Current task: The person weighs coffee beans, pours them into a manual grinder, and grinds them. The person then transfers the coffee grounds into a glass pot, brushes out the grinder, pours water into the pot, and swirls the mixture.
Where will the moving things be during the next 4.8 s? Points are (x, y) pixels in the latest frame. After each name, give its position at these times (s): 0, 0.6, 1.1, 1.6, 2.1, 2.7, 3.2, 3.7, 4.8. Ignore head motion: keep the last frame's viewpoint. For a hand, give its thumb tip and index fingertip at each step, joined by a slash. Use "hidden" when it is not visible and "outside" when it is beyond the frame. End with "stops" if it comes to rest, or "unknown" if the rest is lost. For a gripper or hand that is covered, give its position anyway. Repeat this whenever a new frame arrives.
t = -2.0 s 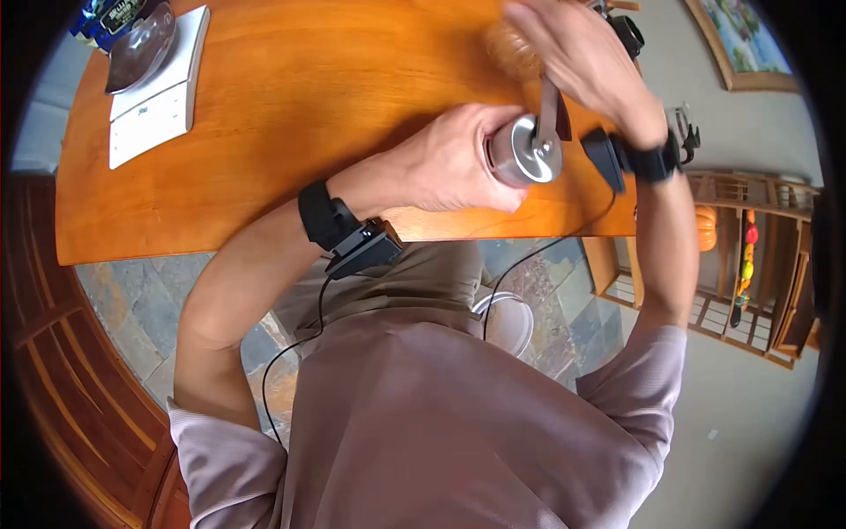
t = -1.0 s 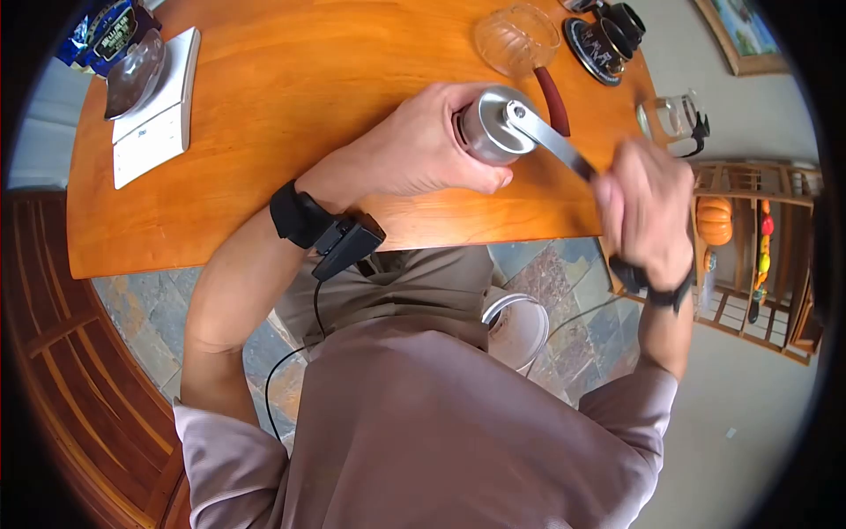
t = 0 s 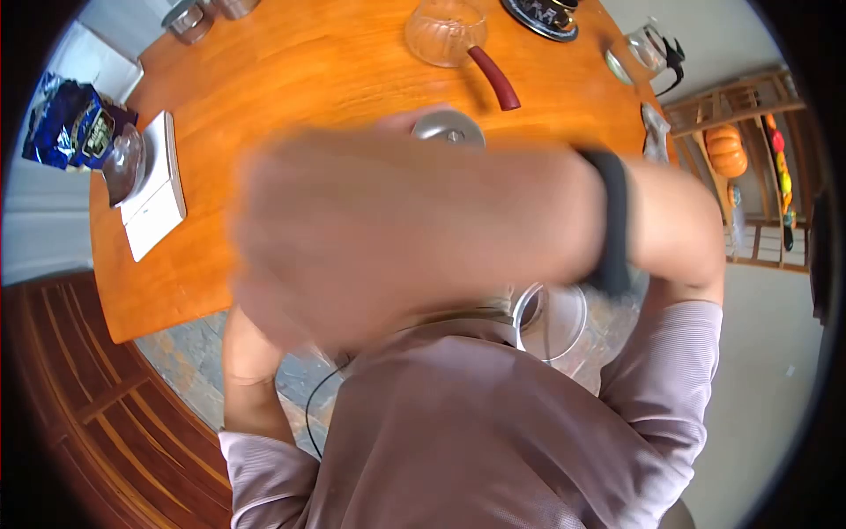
steel manual coffee grinder: (448, 135) (438, 134) (429, 127) (425, 136) (425, 128) (426, 130) (424, 125) (415, 128) (420, 120)
left hand: (460, 192)/(457, 156) (469, 188)/(467, 139) (454, 170)/(447, 136) (454, 177)/(445, 138) (458, 170)/(453, 143) (452, 169)/(447, 144) (454, 164)/(448, 133) (447, 163)/(441, 140) (443, 167)/(438, 126)
right hand: (333, 294)/(340, 273) (420, 299)/(434, 292) (538, 115)/(546, 107) (331, 12)/(367, 8) (530, 266)/(539, 246) (392, 7)/(429, 2) (532, 251)/(552, 226) (277, 43)/(310, 20) (388, 21)/(394, 6)

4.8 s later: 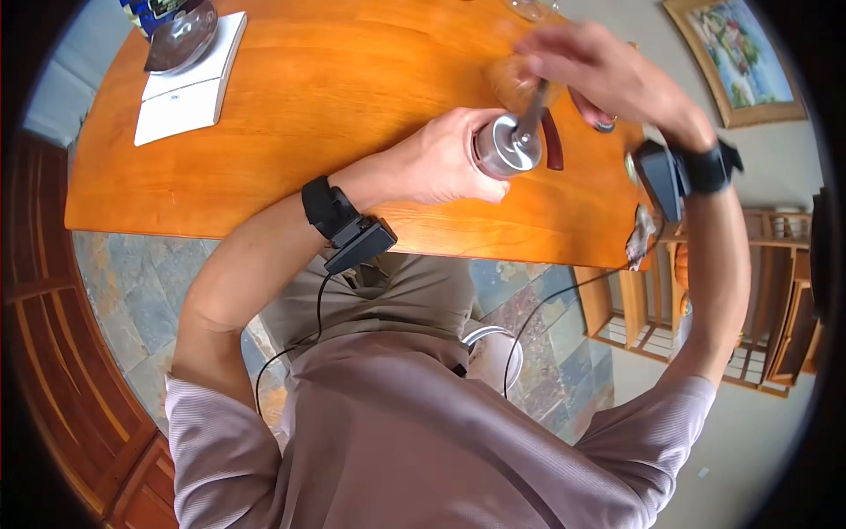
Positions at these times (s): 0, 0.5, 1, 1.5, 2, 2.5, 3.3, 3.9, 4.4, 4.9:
steel manual coffee grinder: (504, 147) (506, 148) (504, 148) (498, 146) (509, 147) (502, 150) (518, 184) (491, 136) (506, 187) (494, 163)
left hand: (505, 192)/(509, 158) (508, 188)/(513, 155) (499, 191)/(512, 155) (501, 183)/(507, 156) (494, 180)/(498, 145) (509, 187)/(518, 147) (514, 189)/(526, 160) (493, 159)/(507, 125) (495, 183)/(511, 158) (489, 170)/(509, 144)
right hand: (531, 63)/(524, 51) (539, 317)/(535, 270) (527, 108)/(520, 87) (598, 223)/(600, 200) (540, 292)/(547, 253) (412, 62)/(435, 43) (448, 265)/(458, 252) (517, 227)/(533, 224) (571, 114)/(589, 135) (433, 280)/(454, 269)

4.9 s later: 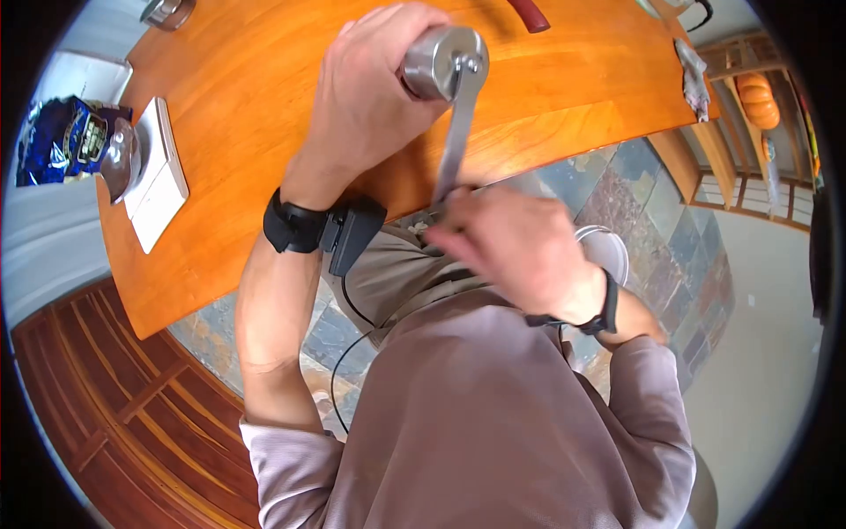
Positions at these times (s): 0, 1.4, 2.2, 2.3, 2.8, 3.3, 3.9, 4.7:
steel manual coffee grinder: (439, 65) (407, 41) (417, 63) (425, 70) (446, 88) (425, 74) (432, 82) (416, 56)
left hand: (448, 75)/(446, 33) (431, 58)/(417, 15) (436, 78)/(430, 35) (444, 81)/(433, 35) (461, 108)/(455, 59) (454, 96)/(445, 45) (448, 94)/(445, 43) (447, 81)/(437, 29)
right hand: (442, 238)/(461, 214) (541, 45)/(567, 42) (544, 71)/(575, 79) (516, 192)/(548, 168) outside (441, 238)/(447, 214) (545, 157)/(550, 115) (545, 191)/(565, 119)

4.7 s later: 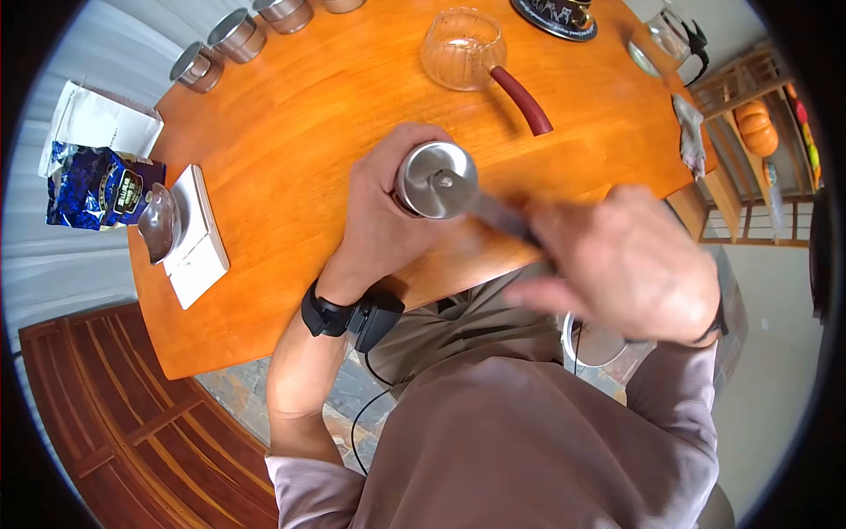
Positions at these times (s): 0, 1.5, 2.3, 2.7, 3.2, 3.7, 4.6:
steel manual coffee grinder: (435, 181) (444, 197) (434, 187) (446, 210) (453, 203) (448, 202) (432, 180)
left hand: (461, 196)/(453, 150) (467, 205)/(458, 161) (462, 201)/(451, 153) (478, 216)/(473, 174) (469, 213)/(459, 169) (467, 207)/(463, 165) (459, 195)/(452, 151)
right hand: (535, 300)/(557, 234) (520, 303)/(527, 251) (532, 328)/(510, 278) (504, 318)/(477, 251) (480, 368)/(445, 305) (518, 327)/(516, 280) (509, 324)/(542, 295)

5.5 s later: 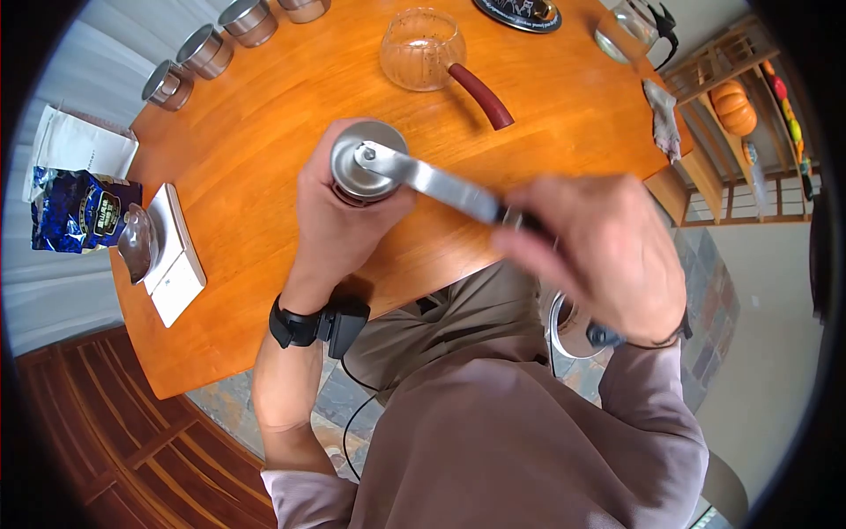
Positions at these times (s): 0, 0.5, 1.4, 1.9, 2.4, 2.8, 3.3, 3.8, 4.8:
steel manual coffee grinder: (369, 164) (395, 184) (444, 224) (469, 213) (392, 171) (401, 184) (412, 201) (385, 182) (370, 161)
left hand: (417, 182)/(390, 138) (436, 240)/(447, 214) (459, 229)/(455, 177) (466, 219)/(465, 190) (413, 181)/(399, 141) (427, 209)/(413, 179) (429, 203)/(425, 165) (427, 205)/(419, 155) (349, 193)/(346, 115)
right hand: (507, 229)/(532, 198) (396, 236)/(409, 198) (487, 102)/(527, 91) (402, 297)/(391, 288) (455, 311)/(475, 292) (328, 206)/(356, 189) (414, 350)/(439, 343) (345, 42)/(363, 30) (366, 195)/(348, 123)

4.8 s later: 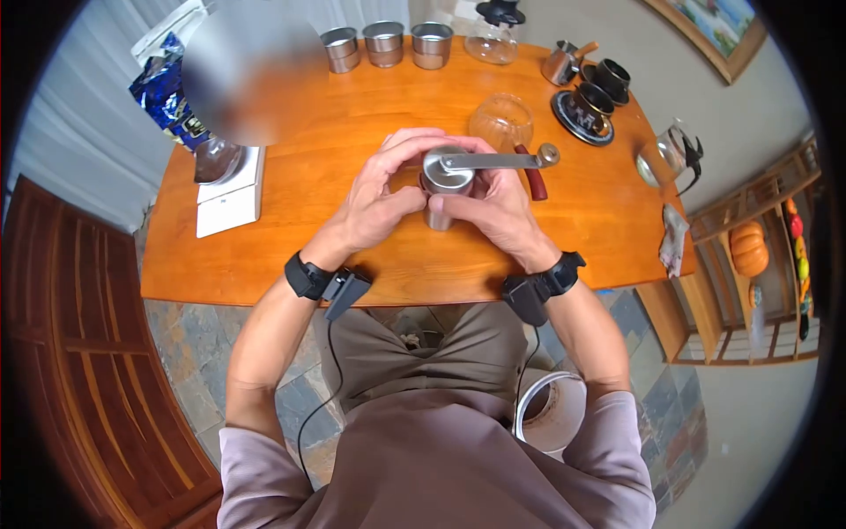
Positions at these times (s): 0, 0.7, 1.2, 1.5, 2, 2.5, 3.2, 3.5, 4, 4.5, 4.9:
steel manual coffee grinder: (446, 179) (440, 146) (447, 146) (453, 156) (437, 182) (440, 178) (452, 169) (398, 205) (405, 210) (412, 216) (455, 169)
left hand: (424, 192)/(442, 143) (521, 223)/(478, 191) (512, 204)/(495, 198) (406, 197)/(369, 210) (498, 121)/(469, 120) (392, 245)/(353, 261) (511, 275)/(471, 256) (334, 170)/(301, 185) (524, 195)/(483, 179) (363, 125)/(335, 145) (502, 268)/(464, 251)
right hand: (435, 197)/(440, 149) (407, 163)/(425, 132) (413, 170)/(423, 148) (425, 180)/(427, 158) (416, 199)/(412, 190) (417, 212)/(418, 182) (419, 189)/(433, 172) (401, 213)/(412, 181) (403, 211)/(426, 176) (418, 221)/(428, 196) (435, 179)/(449, 165)

